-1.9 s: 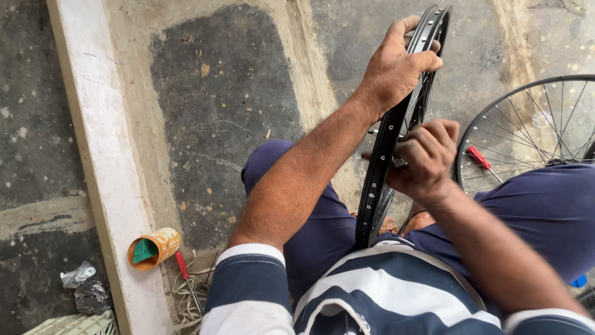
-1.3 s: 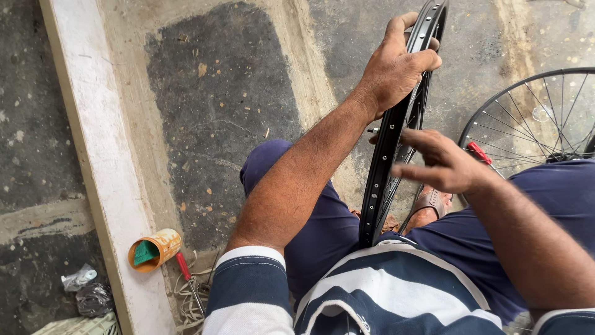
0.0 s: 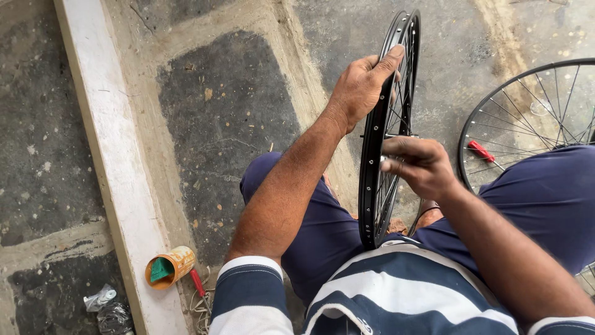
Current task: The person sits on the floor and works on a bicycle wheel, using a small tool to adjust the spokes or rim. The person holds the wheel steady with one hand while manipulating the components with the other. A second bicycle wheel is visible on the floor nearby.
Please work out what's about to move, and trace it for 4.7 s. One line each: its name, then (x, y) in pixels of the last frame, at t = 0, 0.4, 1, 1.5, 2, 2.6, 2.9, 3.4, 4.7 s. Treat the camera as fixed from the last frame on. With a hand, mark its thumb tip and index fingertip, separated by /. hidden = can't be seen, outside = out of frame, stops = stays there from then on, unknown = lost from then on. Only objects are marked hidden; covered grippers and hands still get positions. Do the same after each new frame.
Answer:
left hand: (395, 52)/(395, 82) (416, 70)/(389, 27) (408, 72)/(387, 28) (403, 71)/(379, 33) (398, 75)/(380, 34) (399, 76)/(380, 36) (407, 76)/(385, 31) (405, 76)/(380, 30) (411, 80)/(390, 32)
right hand: (384, 169)/(377, 155) (374, 169)/(369, 155) (383, 173)/(379, 164) (374, 170)/(374, 149) (372, 165)/(384, 164) (370, 175)/(378, 157) (365, 170)/(363, 151) (362, 168)/(378, 157) (368, 182)/(358, 172)

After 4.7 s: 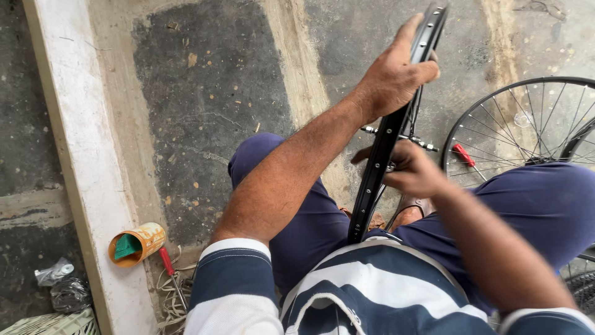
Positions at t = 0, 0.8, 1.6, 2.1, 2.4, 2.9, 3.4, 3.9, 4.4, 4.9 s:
black spoked bicycle wheel: (393, 133) (391, 134) (399, 139) (403, 137) (401, 139) (405, 141) (405, 137) (403, 137) (399, 143) (402, 137)
small metal spoke wrench: (390, 167) hidden (403, 139) (394, 141) (394, 146) (401, 143) (399, 140) (400, 147) (398, 156) hidden
left hand: (432, 73)/(414, 18) (431, 54)/(406, 4) (433, 60)/(410, 21) (431, 62)/(407, 24) (436, 66)/(411, 22) (441, 63)/(412, 21) (436, 64)/(410, 24) stops
right hand: (371, 177)/(359, 165) (393, 158)/(380, 151) (389, 144)/(395, 132) (384, 147)/(390, 128) (387, 158)/(368, 143) (397, 164)/(401, 127) (395, 158)/(397, 126) (389, 146)/(399, 137) (402, 161)/(387, 140) (385, 148)/(381, 136)

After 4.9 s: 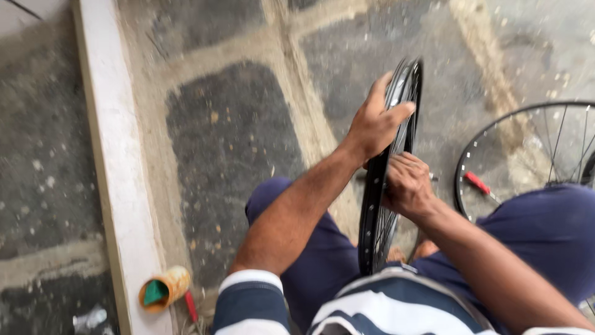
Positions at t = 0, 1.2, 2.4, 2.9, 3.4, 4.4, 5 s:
right hand: (377, 180)/(372, 169) (378, 190)/(380, 172) (366, 186)/(384, 174) (380, 197)/(366, 170) (381, 184)/(386, 169) (386, 194)/(378, 171) (387, 190)/(386, 172)

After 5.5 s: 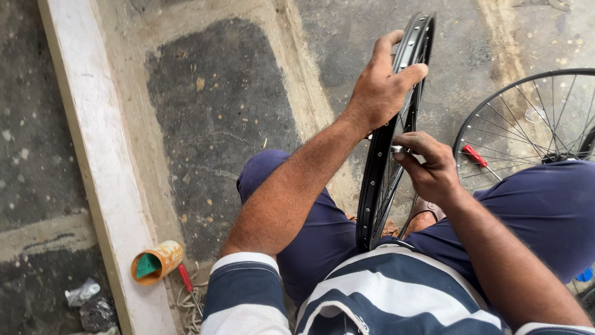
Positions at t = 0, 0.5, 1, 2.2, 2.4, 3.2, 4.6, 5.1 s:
small metal spoke wrench: (397, 149) (399, 149) (398, 152) (399, 154) (396, 155) hidden (390, 165) (394, 166)
left hand: (423, 67)/(402, 32) (422, 67)/(401, 33) (424, 68)/(399, 32) (424, 70)/(401, 35) (426, 72)/(404, 37) (424, 67)/(406, 21) (420, 67)/(392, 24) (420, 74)/(395, 32)
right hand: (394, 154)/(392, 141) (373, 154)/(387, 136) (388, 158)/(384, 144) (393, 171)/(379, 145) (392, 164)/(380, 143) (395, 159)/(392, 150) (394, 176)/(369, 157) (358, 172)/(363, 151)

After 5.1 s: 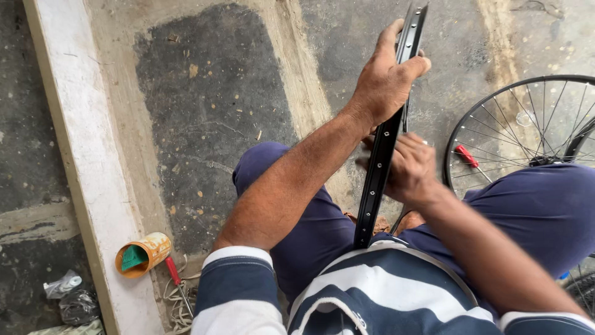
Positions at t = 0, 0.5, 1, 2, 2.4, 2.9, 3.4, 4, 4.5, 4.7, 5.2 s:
black spoked bicycle wheel: (390, 130) (389, 127) (389, 130) (391, 128) (391, 130) (389, 134) (396, 127) (399, 123) (395, 125) (392, 121) (390, 127)
left hand: (426, 67)/(401, 24) (427, 60)/(399, 15) (423, 63)/(395, 19) (429, 61)/(405, 16) (426, 60)/(401, 15) (431, 55)/(402, 10) (429, 46)/(407, 24) (430, 51)/(413, 29) (432, 46)/(413, 27) stops
right hand: (358, 165)/(364, 144) (360, 165)/(374, 140) (388, 165)/(370, 142) (364, 160)/(390, 157) (385, 166)/(380, 151) (368, 165)/(387, 156) (405, 180)/(405, 167) (390, 166)/(385, 141) (399, 158)/(388, 142) (392, 157)/(378, 136) (362, 143)/(367, 131)

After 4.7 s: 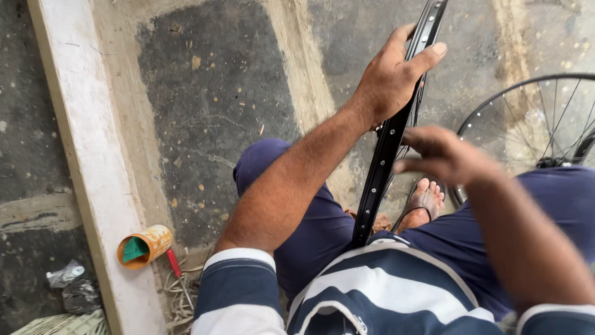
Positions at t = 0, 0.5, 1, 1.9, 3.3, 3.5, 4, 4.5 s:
right hand: (396, 165)/(383, 144) (366, 150)/(371, 138) (370, 151)/(387, 160) (374, 167)/(379, 152) (400, 156)/(387, 138) (400, 171)/(385, 143) (369, 152)/(398, 153) (392, 171)/(385, 144)

